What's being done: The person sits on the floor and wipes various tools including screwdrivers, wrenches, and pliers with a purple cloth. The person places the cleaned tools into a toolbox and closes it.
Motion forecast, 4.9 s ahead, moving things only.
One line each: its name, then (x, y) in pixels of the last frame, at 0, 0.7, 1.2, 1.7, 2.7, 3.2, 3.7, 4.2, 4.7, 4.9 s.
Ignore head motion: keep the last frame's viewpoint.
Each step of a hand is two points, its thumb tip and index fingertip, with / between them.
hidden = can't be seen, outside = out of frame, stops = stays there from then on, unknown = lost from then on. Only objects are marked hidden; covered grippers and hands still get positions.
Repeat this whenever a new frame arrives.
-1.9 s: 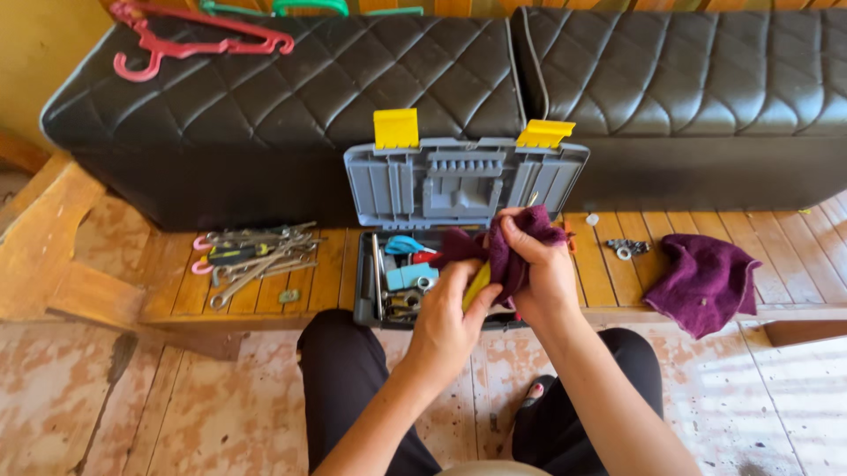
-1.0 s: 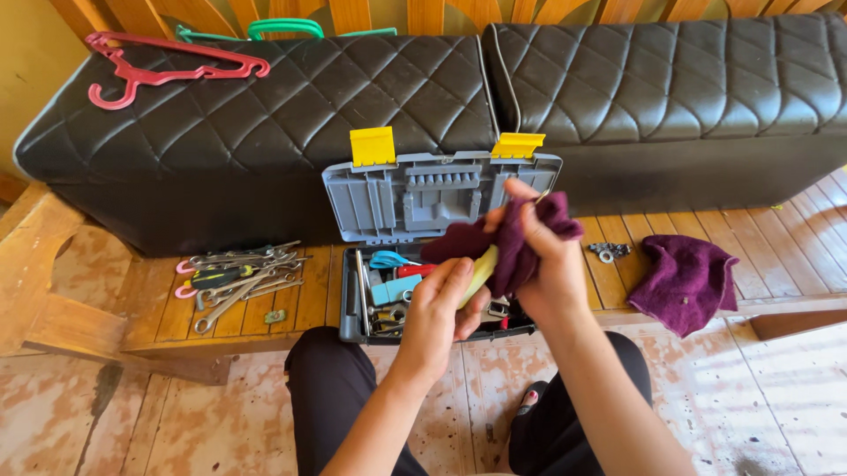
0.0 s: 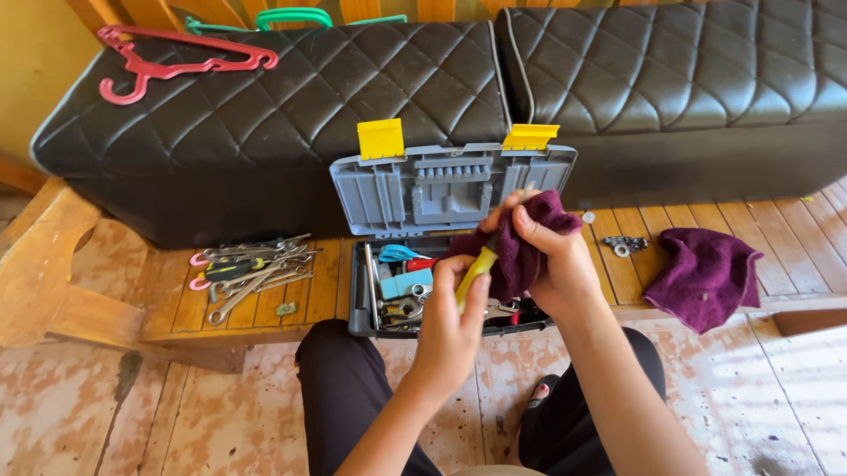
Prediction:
purple wiping cloth: (516, 247) (517, 248) (480, 258) (463, 284) (483, 301) (539, 324) (514, 330) (503, 326) stops
yellow-handled screwdriver: (480, 267) (479, 262) (479, 270) (464, 266) (471, 237) (442, 245) (436, 250) (431, 254) stops
black and yellow screwdriver: (246, 267) (246, 267) (246, 267) (246, 267) (246, 267) (246, 267) (246, 267) (246, 267) (221, 269) (186, 265)
left hand: (484, 277)/(475, 268) (483, 270)/(493, 276) (426, 253)/(433, 237) (419, 206)/(432, 202) (453, 220)/(469, 202) (457, 255)/(449, 238) (447, 258)/(443, 243) (219, 280)/(224, 267) (210, 265)/(215, 254) (181, 274)/(169, 253)
right hand: (522, 214)/(518, 206) (547, 201)/(531, 207) (465, 244)/(465, 226) (464, 237)/(459, 250) (488, 255)/(488, 257) (546, 285)/(547, 283) (523, 295)/(527, 289) (509, 289)/(510, 283) (505, 291)/(506, 285) (517, 278)/(511, 276)

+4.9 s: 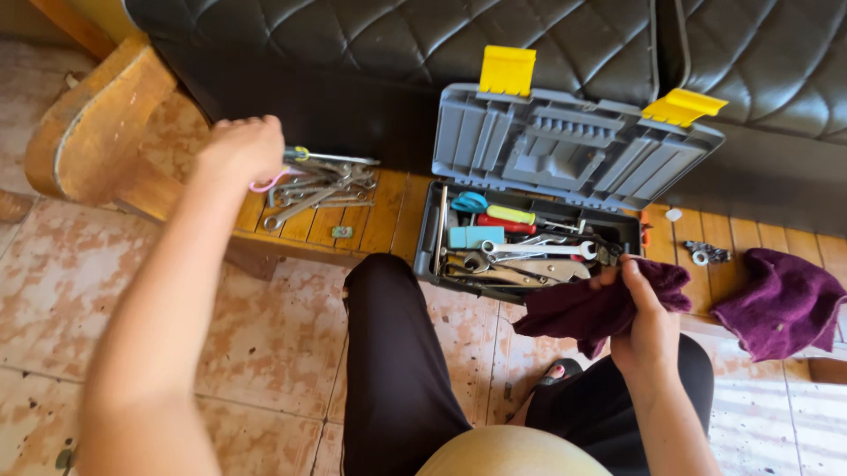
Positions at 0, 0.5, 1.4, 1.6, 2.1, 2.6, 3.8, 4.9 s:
purple wiping cloth: (598, 307) (631, 237) (635, 243) (700, 204) (672, 226) (655, 251) (634, 227) (651, 294)
black and yellow screwdriver: (291, 153) (550, 231) (602, 284) (609, 287) (611, 287) (614, 251) (583, 173) (520, 212)
left hand: (271, 161)/(262, 135) (544, 258)/(530, 224) (603, 315)/(589, 287) (609, 321)/(592, 294) (619, 316)/(598, 298) (612, 270)/(615, 249) (570, 67)/(606, 75) (518, 216)/(525, 205)
right hand: (633, 265)/(621, 259) (724, 210)/(662, 181) (682, 202)/(664, 185) (795, 148)/(761, 135) (765, 181)/(728, 171) (624, 248)/(624, 216) (593, 240)/(676, 201) (674, 265)/(681, 254)

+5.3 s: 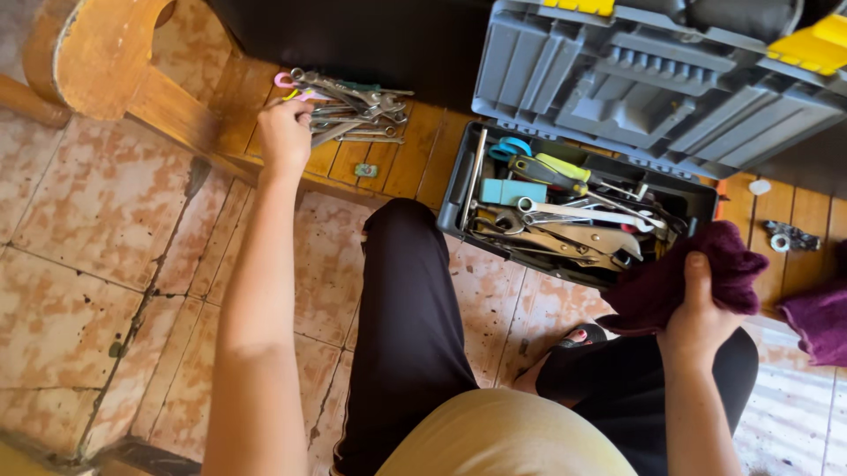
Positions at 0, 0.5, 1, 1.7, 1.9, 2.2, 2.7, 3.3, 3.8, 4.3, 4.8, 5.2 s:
purple wiping cloth: (675, 280) (674, 279) (673, 282) (680, 281) (694, 283) (684, 256) (713, 264) (819, 306) (699, 289) (638, 303) (669, 318) (727, 328)
large silver combination wrench: (333, 131) (333, 131) (335, 128) (338, 124) (352, 94) (570, 185) (701, 306) (770, 323) (722, 276) (650, 188) (694, 207) (570, 218)
left hand: (309, 112)/(310, 103) (316, 115)/(318, 111) (362, 140)/(355, 131) (327, 126)/(320, 125) (331, 108)/(332, 112) (498, 226)/(517, 233) (639, 320)/(646, 302) (680, 347)/(692, 327) (652, 256)/(638, 248) (646, 78)/(689, 79) (705, 68)/(719, 103) (630, 240)/(632, 225)
right hand: (694, 260)/(706, 248) (693, 259)/(706, 247) (694, 258)/(705, 249) (701, 255)/(713, 243) (733, 258)/(745, 244) (765, 252)/(748, 211) (773, 243)/(761, 230) outside (709, 265)/(710, 250) (620, 289)/(650, 264) (674, 303)/(724, 285) (749, 311)/(771, 304)

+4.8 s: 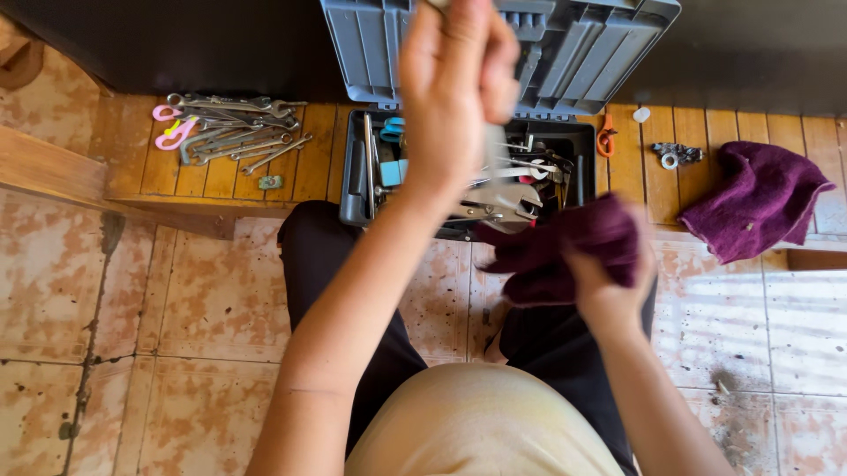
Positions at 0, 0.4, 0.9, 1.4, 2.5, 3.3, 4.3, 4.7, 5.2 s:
purple wiping cloth: (562, 251) (625, 246) (595, 249) (585, 247) (589, 239) (539, 258) (543, 262) (597, 283) (576, 236)
large silver combination wrench: (490, 139) (467, 181) (481, 175) stops
small silver combination wrench: hidden hidden hidden hidden (290, 152) (569, 184) (534, 175) (495, 200) (484, 197)
left hand: (474, 3)/(509, 34) (531, 188)/(531, 173) (454, 181)/(461, 155) (452, 219)/(455, 206) (272, 188)/(272, 172) (520, 259)/(514, 249) (533, 177)/(553, 178) (499, 187)/(499, 184) (477, 195)/(479, 174)
right hand: (564, 236)/(599, 207) (639, 226)/(656, 214) (599, 233)/(620, 218) (587, 237)/(607, 221) (593, 213)/(606, 200) (540, 228)/(549, 211) (521, 258)/(533, 244) (609, 266)/(622, 246) (574, 225)/(593, 212)

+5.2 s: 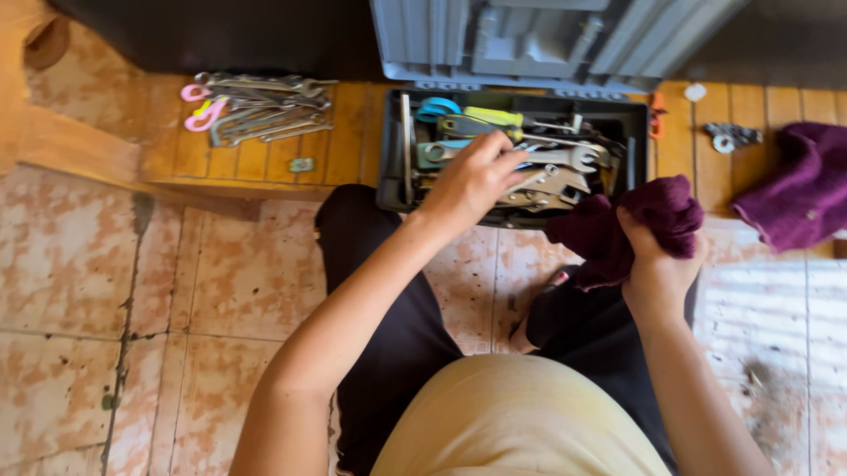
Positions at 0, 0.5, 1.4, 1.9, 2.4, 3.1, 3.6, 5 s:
purple wiping cloth: (625, 227) (615, 226) (585, 196) (629, 232) (611, 262) (685, 244) (636, 223) (610, 219)
silver combination wrench: hidden hidden (566, 209) (649, 213) (621, 158) (549, 192) (519, 204) (519, 204)
left hand: (518, 180)/(522, 158) (286, 112)/(289, 94) (538, 159)/(537, 149) (618, 177)/(617, 174) (571, 156)/(584, 171) (529, 197)/(531, 178) (420, 145)/(429, 138) (579, 237)/(580, 218)
right hand: (623, 215)/(646, 202) (604, 213)/(625, 213) (579, 185)/(584, 165) (599, 245)/(609, 209) (632, 227)/(640, 209) (722, 217)/(719, 206) (629, 212)/(658, 193) (598, 219)/(626, 175)

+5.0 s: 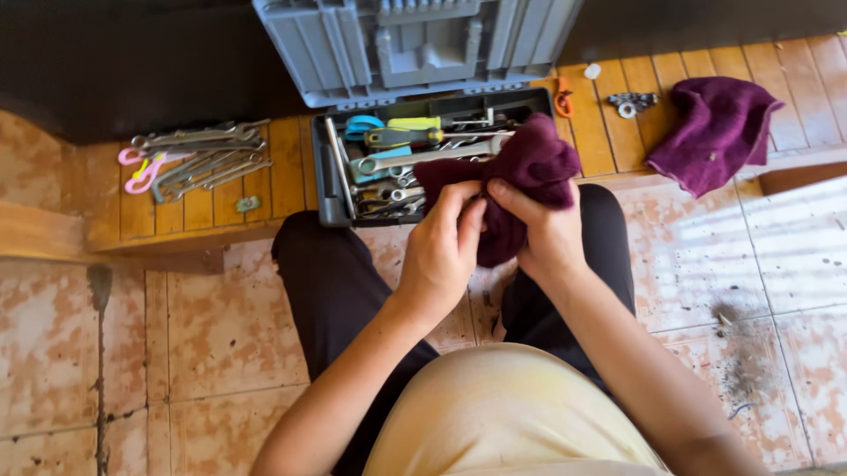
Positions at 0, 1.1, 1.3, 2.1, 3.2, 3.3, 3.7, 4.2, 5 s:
purple wiping cloth: (510, 182) (527, 215) (518, 235) (504, 235) (511, 215) (512, 216) (520, 191) (553, 143) (565, 163)
short silver wrench: (482, 196) (527, 180) (495, 194) (470, 169) (442, 172) (442, 172) hidden hidden hidden
long silver combination wrench: (196, 139) (196, 139) (196, 139) (196, 139) (193, 132) (190, 125) (341, 182) (510, 195) (511, 195)
left hand: (482, 200)/(479, 184) (501, 223)/(482, 232) (484, 193)/(494, 188) (454, 167)/(451, 152) (215, 137)/(228, 120) (207, 129)/(224, 105) (375, 144)/(372, 101) (473, 240)/(489, 239) (457, 256)/(473, 259)
right hand: (498, 183)/(514, 144) (514, 207)/(523, 185) (506, 234)/(513, 204) (498, 235)/(515, 209) (504, 217)/(522, 194) (504, 217)/(523, 194) (559, 156)/(531, 147) (575, 103)/(564, 98) (573, 133)/(550, 124)

